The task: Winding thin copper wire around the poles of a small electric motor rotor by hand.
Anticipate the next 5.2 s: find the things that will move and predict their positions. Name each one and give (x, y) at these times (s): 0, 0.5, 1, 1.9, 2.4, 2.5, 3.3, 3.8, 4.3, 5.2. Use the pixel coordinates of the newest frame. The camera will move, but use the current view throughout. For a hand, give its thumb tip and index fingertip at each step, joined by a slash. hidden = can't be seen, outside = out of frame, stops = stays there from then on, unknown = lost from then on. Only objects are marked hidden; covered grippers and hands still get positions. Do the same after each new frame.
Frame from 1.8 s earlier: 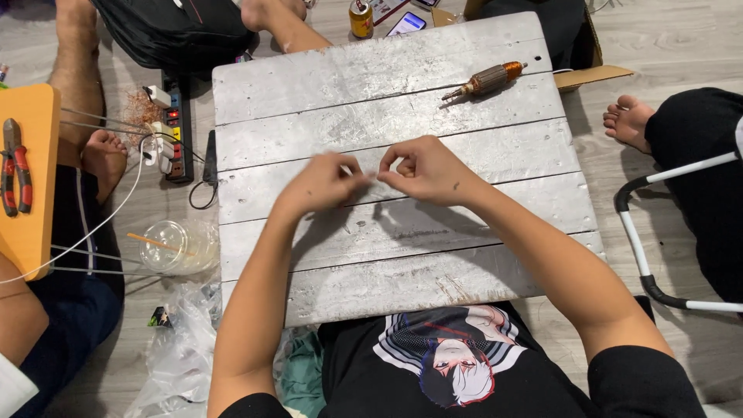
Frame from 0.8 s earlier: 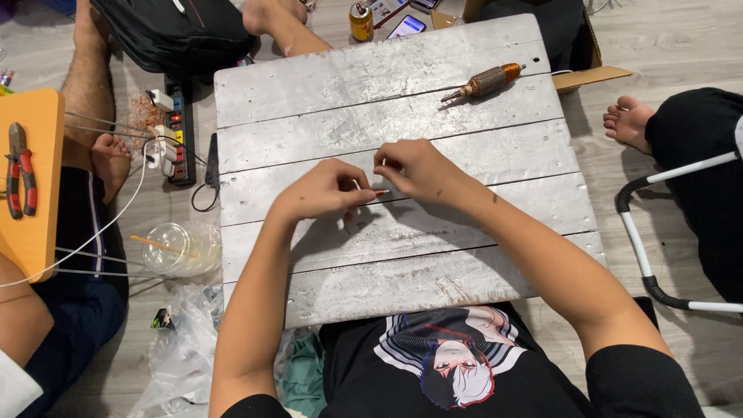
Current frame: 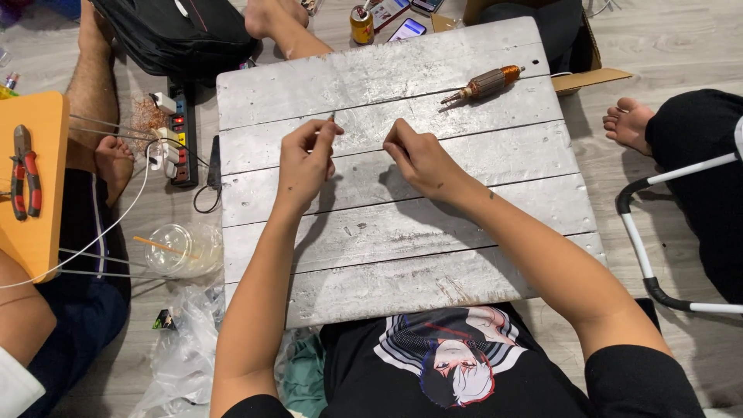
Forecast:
thin metal rod wound with copper wire: (329, 122) (246, 97) (102, 98) (269, 123) (348, 134) (378, 142) (398, 181) (389, 156) (400, 183) (391, 153)
left hand: (328, 126)/(341, 133) (248, 106)/(269, 107) (108, 94)/(135, 96) (142, 81)/(165, 91) (351, 135)/(345, 131) (381, 144)/(371, 136) (394, 190)/(390, 184) (383, 164)/(386, 158) stops
right hand: (387, 147)/(388, 148) (389, 144)/(393, 144) (383, 146)/(387, 144) (411, 158)/(391, 108) (462, 201)/(440, 96) (425, 176)/(418, 105) (406, 171)/(408, 170) (403, 174)/(403, 171) (407, 172)/(407, 169) (404, 166)/(406, 165)

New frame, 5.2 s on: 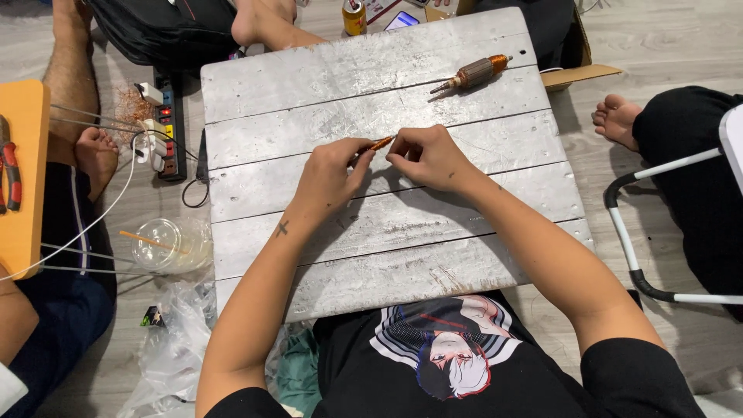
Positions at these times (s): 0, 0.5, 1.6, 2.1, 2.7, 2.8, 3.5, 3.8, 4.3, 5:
thin metal rod wound with copper wire: (378, 144) (393, 178) (367, 139) (388, 178) (391, 191) (379, 170) (373, 151) (386, 173) (365, 143) (373, 176)
left hand: (370, 151)/(374, 145) (382, 186)/(383, 179) (359, 154)/(363, 157) (372, 184)/(377, 192) (376, 192)/(378, 206) (368, 174)/(370, 189) (365, 162)/(368, 166) (374, 180)/(383, 184) (357, 158)/(365, 171) (361, 183)/(371, 194)
right hand: (392, 158)/(394, 157) (397, 157)/(396, 154) (390, 167)/(394, 166) (393, 152)/(395, 151) (388, 160)/(392, 160) (387, 168)/(390, 170) (385, 169)/(385, 169) (387, 154)/(385, 155) (384, 162)/(382, 162) (378, 168)/(378, 168)

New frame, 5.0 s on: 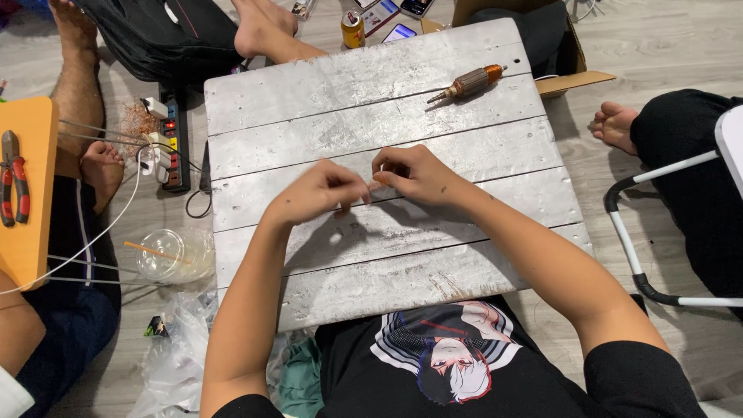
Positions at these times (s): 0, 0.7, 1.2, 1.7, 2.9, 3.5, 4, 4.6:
thin metal rod wound with copper wire: (373, 186) (371, 212) (360, 179) (358, 161) (356, 135) (281, 94) (196, 90) (195, 96)
left hand: (361, 193)/(371, 203) (357, 212)/(361, 223) (347, 190)/(356, 199) (345, 175)/(354, 186) (350, 150)/(359, 158) (284, 104)/(300, 110) (197, 95)/(216, 96) (199, 102)/(212, 106)
right hand: (378, 179)/(378, 178) (375, 180)/(373, 179) (374, 185)/(372, 184) (379, 192)/(375, 194) (384, 178)/(383, 176) (391, 163)/(376, 145) (465, 164)/(462, 168) (577, 205)/(565, 208)

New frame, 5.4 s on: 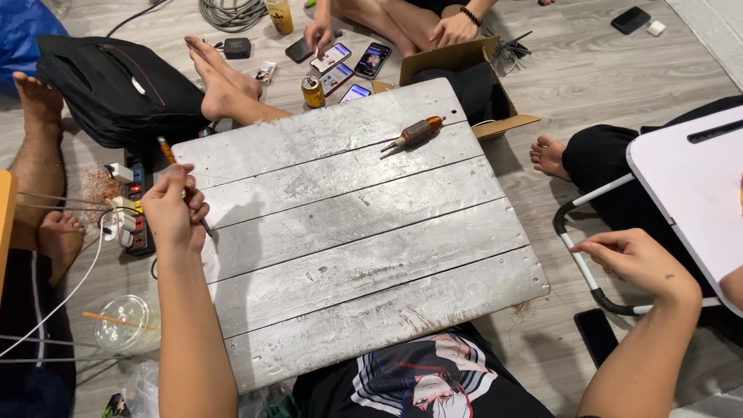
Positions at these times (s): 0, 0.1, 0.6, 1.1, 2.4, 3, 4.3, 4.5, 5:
thin metal rod wound with copper wire: (169, 157) (180, 156) (158, 153) (106, 160) (357, 230) (340, 193) (344, 193) (359, 227) (330, 190)
left hand: (177, 165)/(190, 168) (186, 165)/(201, 169) (165, 161)/(180, 163) (119, 167)/(136, 168) (342, 239)/(344, 235) (333, 212)/(333, 208) (339, 210)/(342, 209) (347, 238)/(350, 239) (324, 206)/(329, 206)
right hand: (584, 249)/(577, 255) (581, 247)/(574, 253) (586, 260)/(576, 259) (579, 244)/(574, 246) (353, 210)/(353, 210) (352, 212)/(351, 211) (359, 224)/(360, 224) (351, 212)/(351, 211) (352, 224)/(355, 224)

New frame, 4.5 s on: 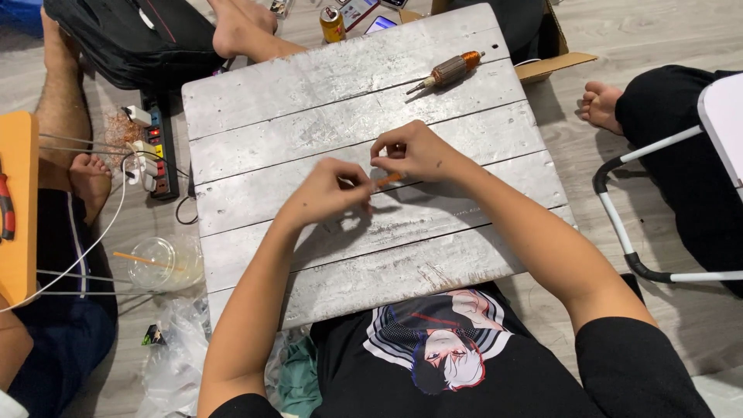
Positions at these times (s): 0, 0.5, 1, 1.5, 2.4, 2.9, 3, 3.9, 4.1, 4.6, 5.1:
thin metal rod wound with copper wire: (384, 180) (353, 138) (388, 188) (362, 151) (389, 183) (365, 146) (367, 147) (364, 149) (375, 160) (365, 173) (375, 166)
left hand: (371, 191)/(374, 193) (346, 156)/(352, 155) (368, 197)/(378, 195) (351, 168)/(361, 163) (370, 192)/(382, 190) (355, 162)/(366, 168) (356, 160)/(365, 169) (358, 162)/(363, 171) (364, 173)/(369, 182) (363, 177)/(370, 180) (362, 179)/(369, 189)
right hand: (376, 163)/(376, 162) (377, 176)/(380, 176) (379, 158)/(381, 160) (377, 166)/(380, 168) (382, 161)/(387, 160) (381, 169)/(384, 170) (381, 167)/(386, 169) (380, 173)/(381, 173) (373, 172)/(375, 172) (369, 174)/(370, 172) (379, 166)/(378, 162)

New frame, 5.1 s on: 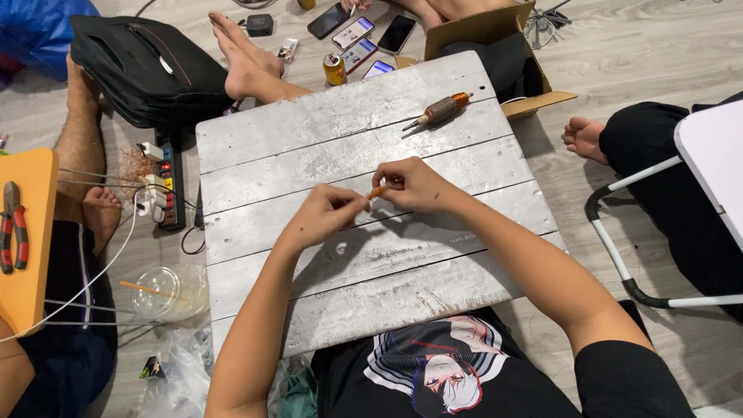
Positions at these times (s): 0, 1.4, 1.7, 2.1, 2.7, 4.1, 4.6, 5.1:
thin metal rod wound with copper wire: (375, 193) (361, 178) (378, 197) (370, 198) (383, 217) (381, 218) (368, 204) (350, 189)
left hand: (363, 205)/(370, 214) (351, 191)/(359, 199) (366, 206)/(372, 215) (364, 204)/(369, 212) (367, 223)/(374, 231) (367, 222)/(372, 230) (356, 212)/(363, 220) (342, 200)/(347, 213)
right hand: (379, 193)/(378, 189) (373, 202)/(374, 203) (377, 195)/(378, 194) (376, 201)/(379, 199) (375, 204)/(381, 204) (373, 200)/(374, 200) (369, 200)/(370, 200) (371, 200)/(367, 202)

